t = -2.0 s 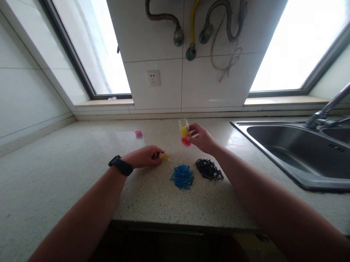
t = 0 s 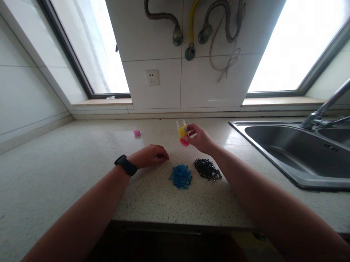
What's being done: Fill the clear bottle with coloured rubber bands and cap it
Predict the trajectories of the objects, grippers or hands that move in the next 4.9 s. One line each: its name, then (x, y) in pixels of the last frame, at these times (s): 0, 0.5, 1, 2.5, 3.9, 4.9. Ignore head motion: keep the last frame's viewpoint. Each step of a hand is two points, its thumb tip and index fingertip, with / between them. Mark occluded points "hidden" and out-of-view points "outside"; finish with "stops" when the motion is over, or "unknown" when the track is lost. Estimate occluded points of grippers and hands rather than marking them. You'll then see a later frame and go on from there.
clear plastic bottle: (183, 132) (183, 133) (183, 133) (174, 144) (174, 145) (171, 145)
bunch of yellow rubber bands: (165, 158) (164, 158) (164, 159) (164, 135) (165, 138) hidden
left hand: (167, 161)/(169, 161) (163, 160)/(170, 154) (166, 163)/(167, 157) (164, 137)/(165, 137) (162, 139)/(163, 133) (168, 144)/(168, 137)
right hand: (184, 138)/(185, 131) (184, 138)/(185, 131) (183, 139)/(185, 131) (176, 150)/(173, 142) (176, 151)/(173, 142) (172, 147)/(172, 140)

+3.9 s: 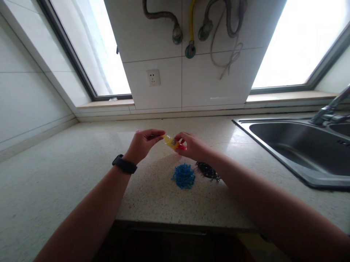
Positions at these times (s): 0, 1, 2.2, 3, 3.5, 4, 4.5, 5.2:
clear plastic bottle: (176, 144) (172, 144) (169, 145) (169, 145) (169, 145) (169, 145) (162, 135) (166, 145)
single yellow rubber band: hidden (189, 154) (171, 125) hidden hidden hidden hidden hidden
single yellow rubber band: hidden (158, 178) (158, 178) (164, 162) (166, 132) hidden hidden hidden
left hand: (164, 139)/(164, 133) (169, 144)/(169, 136) (166, 155)/(163, 144) (164, 163)/(162, 162) (165, 131)/(164, 132) (167, 136)/(165, 127) (167, 138)/(165, 135) (170, 146)/(168, 143)
right hand: (178, 150)/(175, 142) (174, 146)/(174, 139) (171, 124)/(174, 122) (185, 130)/(186, 130) (186, 130)/(186, 129) (182, 134)/(181, 132) (183, 137)/(181, 134) (184, 178)/(178, 167)

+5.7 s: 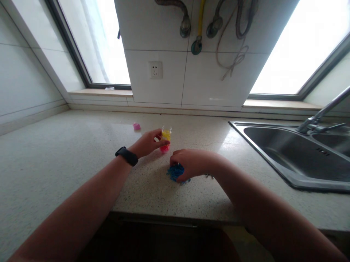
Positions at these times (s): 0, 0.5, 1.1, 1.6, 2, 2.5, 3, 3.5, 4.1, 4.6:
large bunch of blue rubber bands: (176, 172) (175, 164) (179, 126) (173, 126) (170, 129) (170, 129) (171, 130) (170, 131) (168, 134) (169, 136)
right hand: (179, 181)/(173, 170) (176, 167)/(170, 166) (177, 124)/(178, 121) (172, 126)/(172, 122) (170, 128)/(170, 125) (171, 126)/(170, 126) (176, 126)/(170, 124) (180, 128)/(170, 124) (176, 134)/(167, 127) (176, 132)/(167, 125)

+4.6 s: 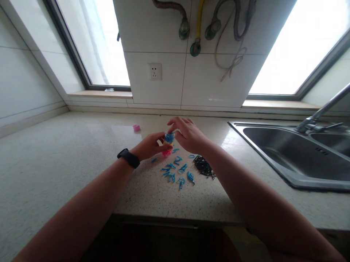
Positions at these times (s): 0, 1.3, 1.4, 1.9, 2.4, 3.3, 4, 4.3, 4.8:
clear plastic bottle: (168, 144) (165, 147) (165, 147) (162, 142) stops
left hand: (171, 147)/(170, 142) (169, 147)/(166, 143) (169, 148)/(166, 143) (168, 141)/(162, 141) (167, 145)/(163, 140) (153, 160)/(149, 159) (165, 173)/(162, 173) (169, 178)/(167, 175) (171, 182)/(171, 171)
right hand: (176, 133)/(167, 126) (149, 136)/(163, 140) (151, 135)/(166, 143) (192, 141)/(193, 142) (198, 154)/(195, 153) (200, 155)/(200, 155) (196, 154)/(194, 154) (191, 155)/(189, 155) (183, 166)/(180, 165)

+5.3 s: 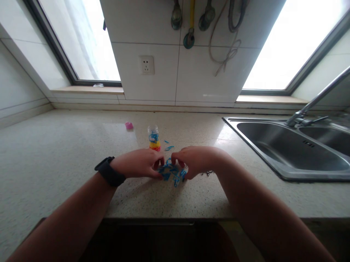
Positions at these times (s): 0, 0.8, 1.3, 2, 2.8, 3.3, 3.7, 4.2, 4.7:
clear plastic bottle: (154, 139) (154, 139) (154, 139) (154, 139) (154, 139) (154, 139) (154, 141) (160, 145) (158, 143)
small bunch of blue rubber bands: hidden hidden hidden (171, 165) (168, 168) (164, 167) (166, 145) (161, 126) (160, 129)
left hand: (164, 179)/(161, 170) (163, 177)/(160, 166) (166, 178)/(167, 167) (163, 177)/(162, 169) (157, 145)/(147, 136) (156, 146)/(151, 124) (159, 145)/(159, 132) (164, 151)/(164, 138) (163, 149)/(163, 137)
right hand: (187, 179)/(174, 167) (175, 155)/(169, 153) (170, 149)/(163, 147) (178, 152)/(170, 152) (165, 182)/(171, 168) (169, 167)/(166, 169) (165, 145)/(165, 145) (161, 125)/(161, 123) (161, 127)/(160, 127)

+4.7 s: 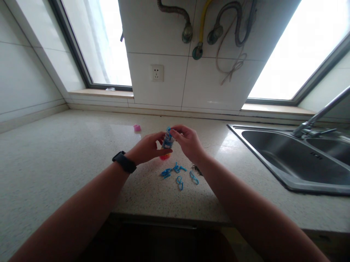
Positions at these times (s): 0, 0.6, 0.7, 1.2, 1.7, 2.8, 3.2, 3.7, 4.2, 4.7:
small bunch of blue rubber bands: (166, 173) (166, 173) (166, 173) (166, 173) (166, 173) (166, 173) (167, 172) (163, 164) (173, 129) (170, 131)
left hand: (171, 152)/(170, 140) (170, 151)/(169, 140) (170, 152)/(168, 141) (167, 150)/(165, 140) (167, 150)/(166, 138) (166, 148)/(164, 137) (165, 148)/(164, 137) (165, 148)/(164, 137) (170, 154)/(170, 143) (169, 152)/(167, 142)
right hand: (170, 131)/(169, 131) (180, 127)/(173, 133) (182, 129)/(179, 133) (198, 176)/(187, 172) (186, 173)/(183, 172) (171, 175)/(163, 165) (167, 178)/(162, 174) (166, 167)/(166, 167) (172, 130)/(171, 131) (170, 132)/(168, 131)

